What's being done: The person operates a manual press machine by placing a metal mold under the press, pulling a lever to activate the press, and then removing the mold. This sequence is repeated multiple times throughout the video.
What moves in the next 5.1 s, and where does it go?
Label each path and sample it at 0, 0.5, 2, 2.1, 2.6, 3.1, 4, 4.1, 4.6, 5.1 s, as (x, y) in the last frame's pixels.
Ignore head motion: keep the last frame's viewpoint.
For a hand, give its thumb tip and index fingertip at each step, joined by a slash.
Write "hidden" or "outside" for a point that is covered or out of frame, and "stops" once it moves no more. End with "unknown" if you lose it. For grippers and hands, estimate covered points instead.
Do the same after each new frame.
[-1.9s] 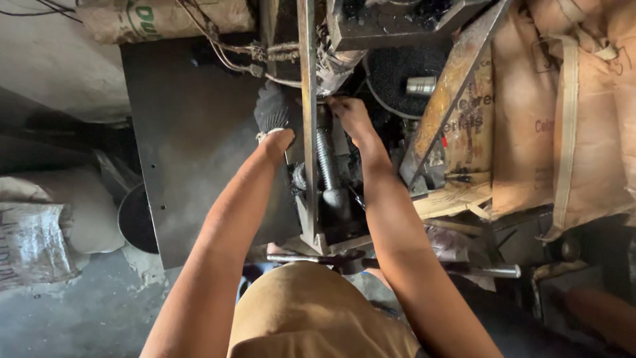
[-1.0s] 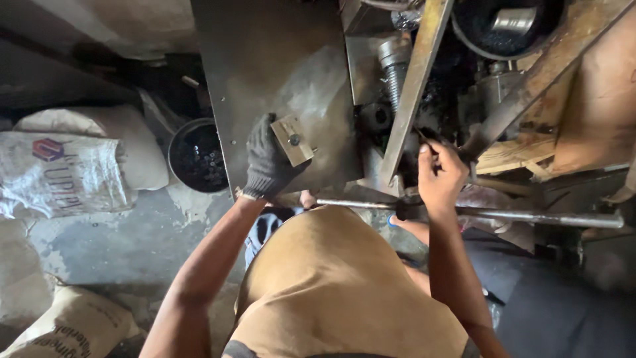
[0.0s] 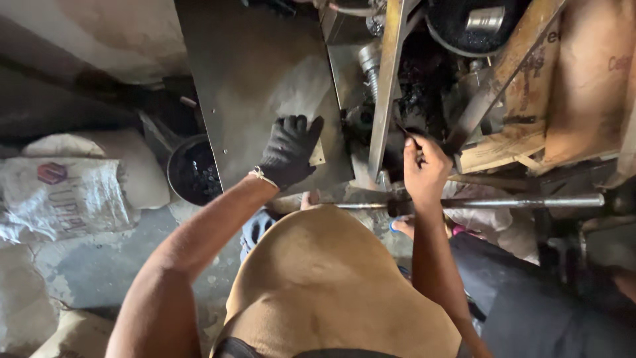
metal mold half with guide pins: (314, 151) (248, 168) (251, 166) (249, 168) (248, 162) (268, 154) hidden hidden hidden hidden
thin pick tool with black handle: (407, 135) (415, 146) (415, 146) (415, 146) (415, 146) (415, 146) (406, 134) (406, 131) (401, 142) (420, 138)
left hand: (315, 168)/(320, 116) (267, 186)/(237, 136) (269, 194)/(233, 144) (268, 193)/(235, 146) (261, 185)/(236, 139) (285, 167)/(255, 147) (332, 50)/(309, 29) (331, 39)/(322, 30) (342, 46)/(336, 39) (293, 151)/(293, 140)
right hand: (409, 140)/(411, 136) (308, 173)/(304, 167) (322, 161)/(298, 125) (326, 156)/(293, 126) (289, 181)/(260, 139) (311, 179)/(315, 142) (403, 139)/(406, 131) (401, 139)/(404, 132) (400, 146)/(401, 141) (494, 214)/(503, 203)

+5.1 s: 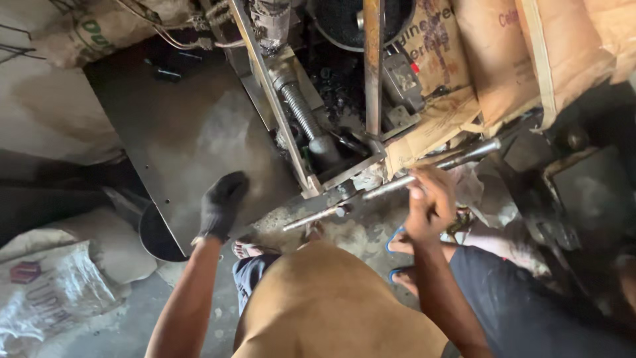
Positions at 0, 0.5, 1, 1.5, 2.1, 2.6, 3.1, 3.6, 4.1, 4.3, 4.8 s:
long steel press handle bar: (350, 204) (351, 201) (351, 196) (364, 208) (353, 201) (342, 195) (335, 197) (334, 199) (339, 201) stops
small press control lever: hidden hidden hidden hidden hidden hidden (418, 54) (398, 53) stops
left hand: (245, 187)/(243, 177) (220, 211)/(217, 200) (246, 216)/(244, 205) (311, 244)/(307, 234) (271, 251)/(265, 256) (291, 231)/(281, 232) (288, 235)/(289, 231) (291, 239)/(289, 236) (301, 233)/(291, 238) stops
right hand: (416, 188)/(419, 176) (359, 194)/(363, 194) (442, 177)/(432, 196) (487, 135)/(498, 126) (440, 122)/(434, 126) (438, 121)/(428, 121) (428, 75)/(430, 64) (394, 54)/(392, 49) stops

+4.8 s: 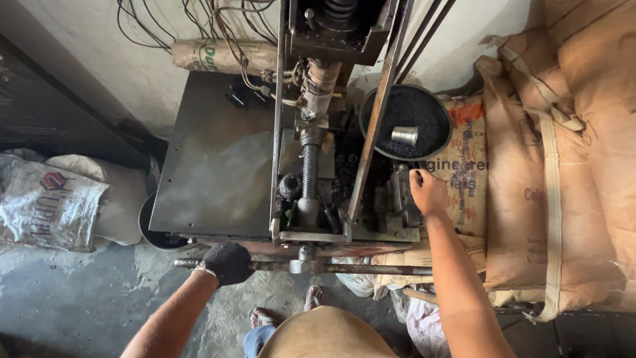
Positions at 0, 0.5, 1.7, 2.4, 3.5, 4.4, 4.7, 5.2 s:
long steel press handle bar: (305, 266) (306, 267) (309, 265) (314, 251) (324, 265) (331, 272) (335, 267) (339, 272)
small press control lever: (416, 174) (417, 173) (420, 171) (427, 182) (423, 174) hidden hidden hidden
left hand: (250, 268)/(241, 268) (251, 269)/(241, 268) (251, 267)/(240, 266) (252, 261)/(245, 259) (225, 259)/(220, 256) (227, 259)/(222, 254) (228, 257)/(223, 256) (237, 269)/(232, 269)
right hand: (412, 171)/(414, 170) (412, 170)/(414, 171) (420, 168)/(419, 166) (424, 209)/(431, 212) (434, 189)/(431, 184) (426, 107)/(427, 99) (478, 200)/(486, 198) (504, 258)/(481, 259)

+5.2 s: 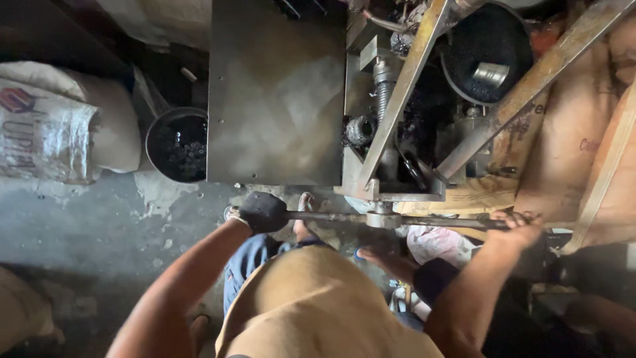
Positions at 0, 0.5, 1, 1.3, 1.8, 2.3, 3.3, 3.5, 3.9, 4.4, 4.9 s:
metal mold half with guide pins: (372, 52) (372, 52) (372, 52) (372, 52) (372, 52) (340, 77) (271, 132) (274, 130) (279, 121) (298, 151) (299, 147)
long steel press handle bar: (383, 220) (372, 221) (368, 227) (382, 223) (376, 224) stops
thin pick tool with black handle: (413, 171) (413, 171) (413, 171) (413, 171) (413, 171) (387, 72) (397, 167) (396, 165) (396, 170) (397, 166) (398, 163)
left hand: (285, 221)/(276, 220) (311, 204)/(314, 192) (275, 177)/(279, 170) (280, 181)/(282, 174) (314, 147)/(315, 135) (371, 44)/(347, 19) (281, 154)/(256, 105) (286, 151)/(261, 103) (285, 121)/(282, 87) (295, 165)/(310, 117) (295, 164)/(300, 112)
right hand: (551, 214)/(532, 215) (365, 224)/(364, 223) (364, 209)/(362, 212) (521, 220)/(509, 215) (541, 182)/(524, 179) (397, 65)/(391, 71) (395, 162)/(399, 159) (394, 162)/(397, 160) (396, 163)/(399, 160) (398, 163)/(401, 161) (405, 164)/(407, 161)

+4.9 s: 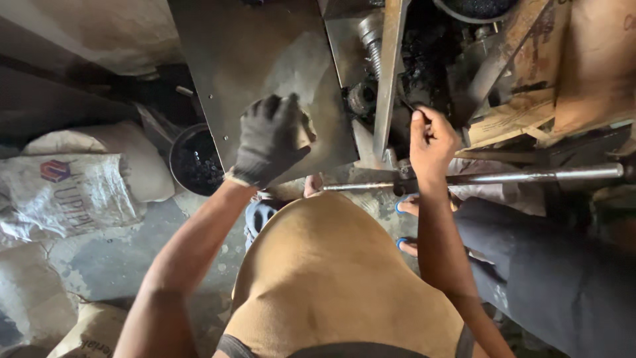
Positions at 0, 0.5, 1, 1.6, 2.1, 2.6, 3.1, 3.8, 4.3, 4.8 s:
metal mold half with guide pins: (304, 131) (252, 148) (247, 170) (248, 146) stops
left hand: (307, 150)/(293, 97) (266, 173)/(234, 124) (265, 172)/(247, 138) (323, 50)/(321, 36) (304, 23)/(310, 19) (90, 246)/(81, 252) (205, 198)/(184, 182) (277, 79)/(266, 66) (37, 164)/(10, 161) (195, 221)/(174, 215)
right hand: (418, 112)/(420, 106) (337, 86)/(335, 79) (222, 165)/(215, 158) (412, 216)/(407, 216) (407, 215)/(407, 210) (366, 182)/(356, 170) (281, 111)/(276, 97) (310, 129)/(310, 122) (325, 144)/(321, 135) (262, 136)/(262, 131)

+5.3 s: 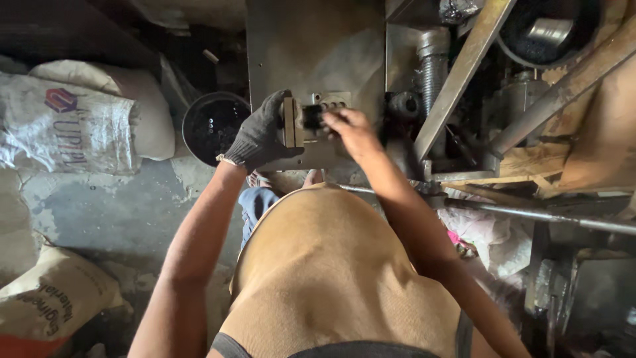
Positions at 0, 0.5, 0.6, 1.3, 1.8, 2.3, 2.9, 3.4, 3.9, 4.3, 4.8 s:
metal mold half with guide pins: (293, 122) (288, 121) (288, 122) (291, 124) (312, 120) (358, 82) (410, 21) (416, 24) (413, 23) (413, 23) hidden
metal mold plate with round cavities: (335, 102) (335, 102) (335, 102) (331, 126) (328, 123) (371, 86) hidden hidden hidden hidden hidden
long steel press handle bar: (433, 200) (433, 200) (433, 200) (433, 200) (433, 200) (433, 200) (433, 200) (433, 200) (433, 200) (433, 200) (408, 200)
thin pick tool with black handle: (461, 144) (461, 144) (461, 144) (461, 144) (461, 144) (464, 140) (463, 131) (457, 139) (454, 140) (456, 147) (447, 147)
left hand: (300, 151)/(282, 87) (295, 154)/(264, 96) (294, 152)/(266, 97) (272, 154)/(253, 114) (307, 150)/(305, 99) (361, 99)/(343, 73) (411, 42)/(391, 7) (419, 34)/(409, 31) (336, 69)/(334, 58) (116, 97)/(147, 84) (206, 135)/(262, 133)
right hand: (328, 117)/(325, 116) (374, 56)/(374, 43) (356, 83)/(359, 65) (341, 150)/(324, 104) (321, 146)/(334, 97) (458, 142)/(472, 128) (464, 135)/(468, 129) (461, 141)/(462, 141) (462, 136)/(464, 142) (480, 164)/(482, 154) (501, 223)/(509, 214)

